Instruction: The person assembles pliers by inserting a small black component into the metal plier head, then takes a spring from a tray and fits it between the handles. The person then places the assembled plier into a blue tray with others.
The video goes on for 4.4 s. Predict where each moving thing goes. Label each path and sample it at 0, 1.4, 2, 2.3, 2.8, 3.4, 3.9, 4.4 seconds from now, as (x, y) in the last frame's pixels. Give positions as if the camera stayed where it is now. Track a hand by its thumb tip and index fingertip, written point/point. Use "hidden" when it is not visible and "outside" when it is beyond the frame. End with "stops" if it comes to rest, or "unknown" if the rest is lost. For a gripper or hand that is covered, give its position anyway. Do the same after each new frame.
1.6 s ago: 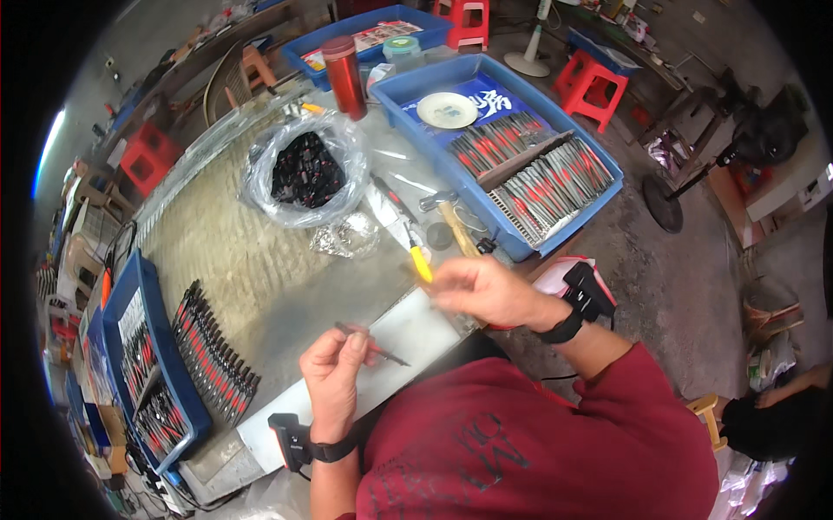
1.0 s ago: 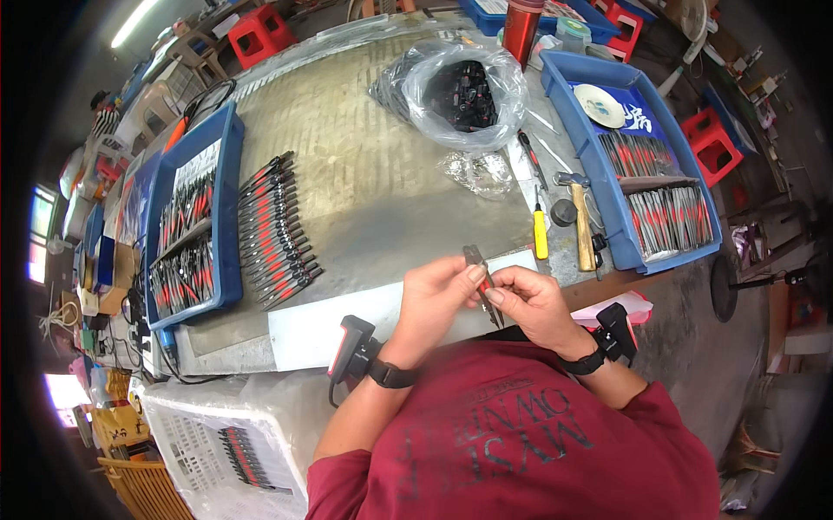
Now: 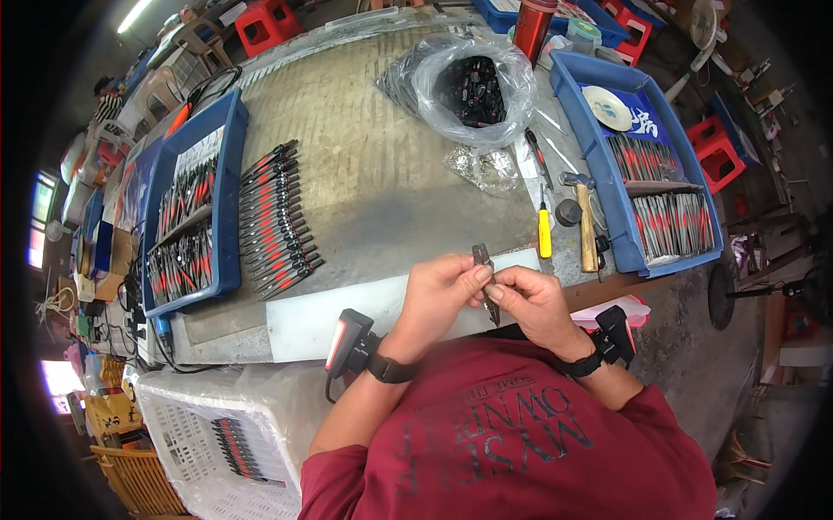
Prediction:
black and red plier half: (488, 282) (475, 255) (453, 262) (453, 262) (454, 261) (461, 267) (464, 274) (468, 282)
dark metal plier half: (487, 287) (479, 255) (456, 264) (456, 265) (457, 264) (464, 269) (467, 278) (470, 284)
small black plastic component: hidden hidden hidden hidden (481, 126) (506, 246) (500, 261) (490, 271)
left hand: (486, 269)/(491, 271) (478, 263)/(473, 247) (455, 271)/(443, 273) (458, 274)/(447, 271) (457, 271)/(445, 270) (461, 278)/(448, 275) (459, 289)/(454, 274) (469, 293)/(453, 287)
right hand: (490, 289)/(485, 290) (488, 236)/(492, 250) (487, 108)/(487, 106) (478, 129)/(484, 125) (485, 124)/(481, 124) (504, 254)/(496, 234) (499, 273)/(490, 254) (492, 283)/(484, 263)

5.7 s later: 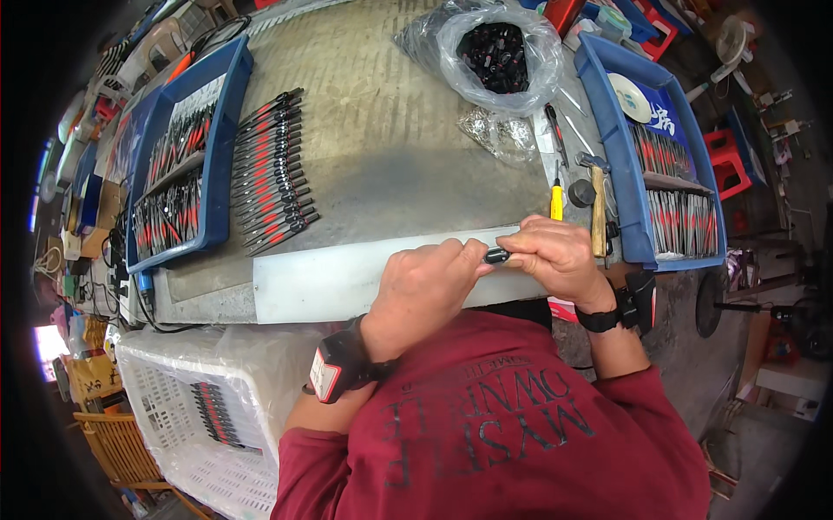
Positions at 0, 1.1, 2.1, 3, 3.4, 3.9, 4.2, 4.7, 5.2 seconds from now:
black and red plier half: (484, 259) (486, 251) (462, 237) (461, 241) (461, 240) (463, 238) (464, 239) hidden hidden
small black plastic component: (497, 256) (499, 247) (478, 234) stops
left hand: (477, 270)/(476, 252) (486, 265)/(476, 250) (459, 248)/(449, 245) (461, 252)/(452, 241) (459, 251)/(451, 242) (461, 251)/(451, 245) stops
right hand: (503, 260)/(502, 241) (507, 254)/(503, 231) (520, 145)/(518, 141) (508, 141)/(510, 139) (504, 138)/(509, 142) (510, 153)/(508, 155) (481, 218)/(484, 218) (482, 226)/(481, 224) (483, 229)/(483, 226)

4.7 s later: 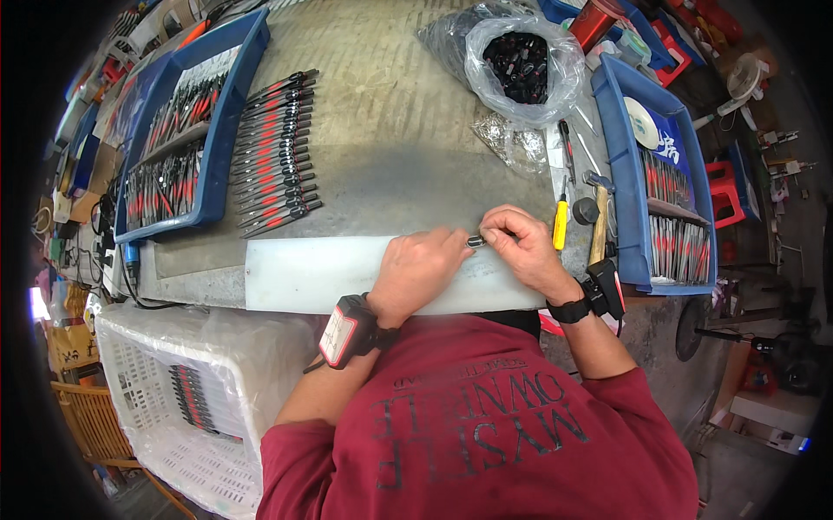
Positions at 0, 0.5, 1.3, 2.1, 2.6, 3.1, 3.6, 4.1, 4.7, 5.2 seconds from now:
right hand: (487, 232)/(485, 231) (487, 235)/(487, 232) (492, 245)/(491, 242) (478, 237)/(482, 234) (522, 150)/(523, 148) (517, 147)/(518, 149) (497, 236)/(502, 236) (491, 242)/(496, 238) (492, 237)/(500, 228) (481, 239)/(479, 239)

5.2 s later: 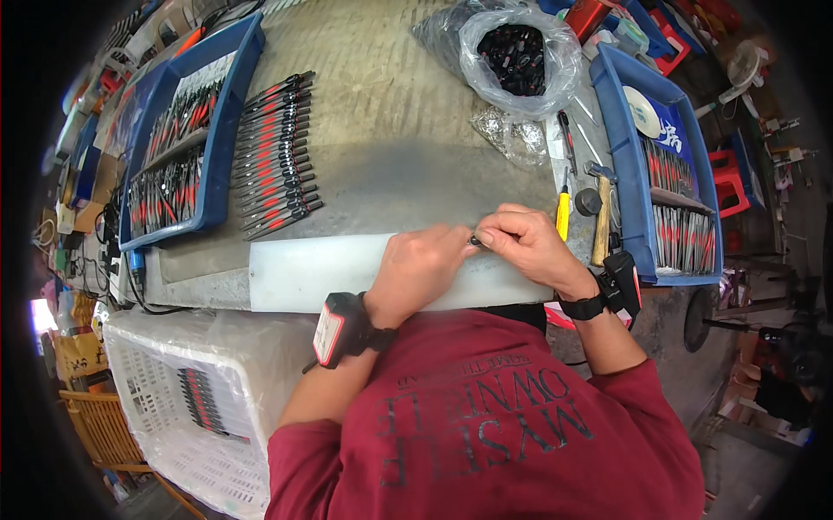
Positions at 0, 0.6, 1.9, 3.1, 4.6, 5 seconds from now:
black and red plier half: hidden hidden hidden (423, 197) (275, 96) (277, 90)
dark metal plier half: hidden hidden hidden (423, 198) (275, 97) (278, 92)
small black plastic component: (478, 240) (480, 237) (492, 234) (443, 189) (303, 80) (304, 78)
left hand: (470, 252)/(463, 239) (472, 248)/(462, 238) (482, 249)/(467, 243) (429, 208)/(419, 200) (288, 119)/(288, 107) (250, 92)/(248, 95)
right hand: (482, 233)/(481, 234) (486, 229)/(484, 230) (495, 226)/(498, 237) (495, 233)/(489, 230) stops

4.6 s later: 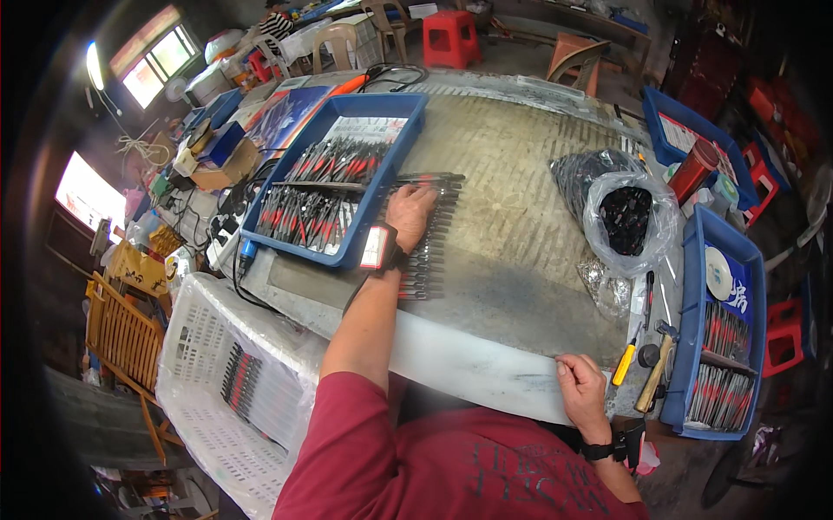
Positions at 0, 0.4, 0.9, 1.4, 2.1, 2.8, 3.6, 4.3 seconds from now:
black and red plier half: hidden hidden hidden hidden (389, 177) (588, 338) (565, 325) (557, 334)
left hand: (431, 206)/(434, 196) (408, 171)/(406, 172) (345, 226)/(335, 224) (342, 226)/(333, 225) (382, 183)/(386, 178) (579, 347)/(589, 329) (566, 314)/(562, 307) (557, 322)/(553, 320)
right hand: (561, 366)/(559, 362) (565, 365)/(562, 358) (566, 364)/(565, 359) (567, 364)/(565, 359) (561, 365)/(560, 360) (589, 364)/(588, 363) (691, 391)/(691, 393) (683, 393)/(687, 391)

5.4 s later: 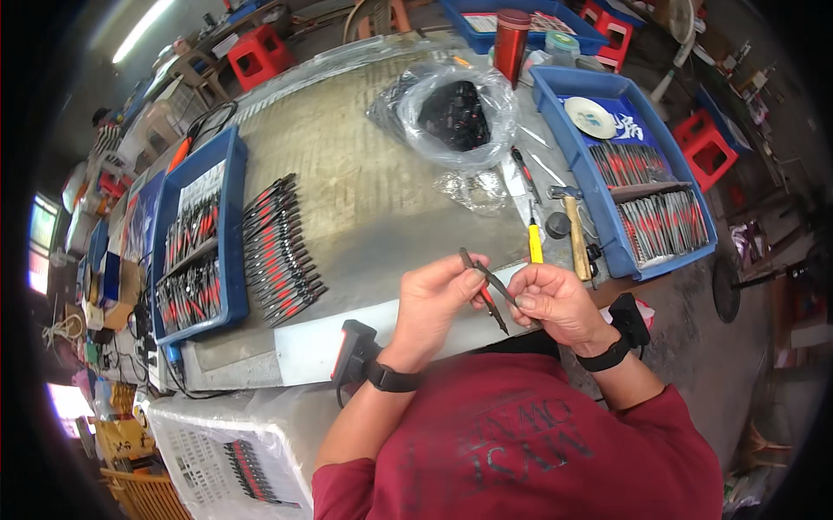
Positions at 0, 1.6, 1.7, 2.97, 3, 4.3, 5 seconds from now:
black and red plier half: (484, 291) (484, 293) (484, 293) (483, 298) (483, 300) (457, 281) (456, 279)
dark metal plier half: (504, 290) (485, 297) (485, 297) (486, 300) (486, 301) (460, 283) (459, 283)
left hand: (477, 273)/(482, 265) (481, 278)/(481, 287) (480, 279)/(482, 286) (486, 310)/(479, 308) (488, 314)/(481, 312) (459, 290)/(448, 288) (462, 291)/(452, 285)
right hand: (517, 301)/(505, 288) (489, 295)/(481, 296) (489, 295)/(481, 296) (491, 295)/(493, 289) (489, 301)/(492, 294) (458, 116)/(453, 112) (450, 132)/(458, 131)

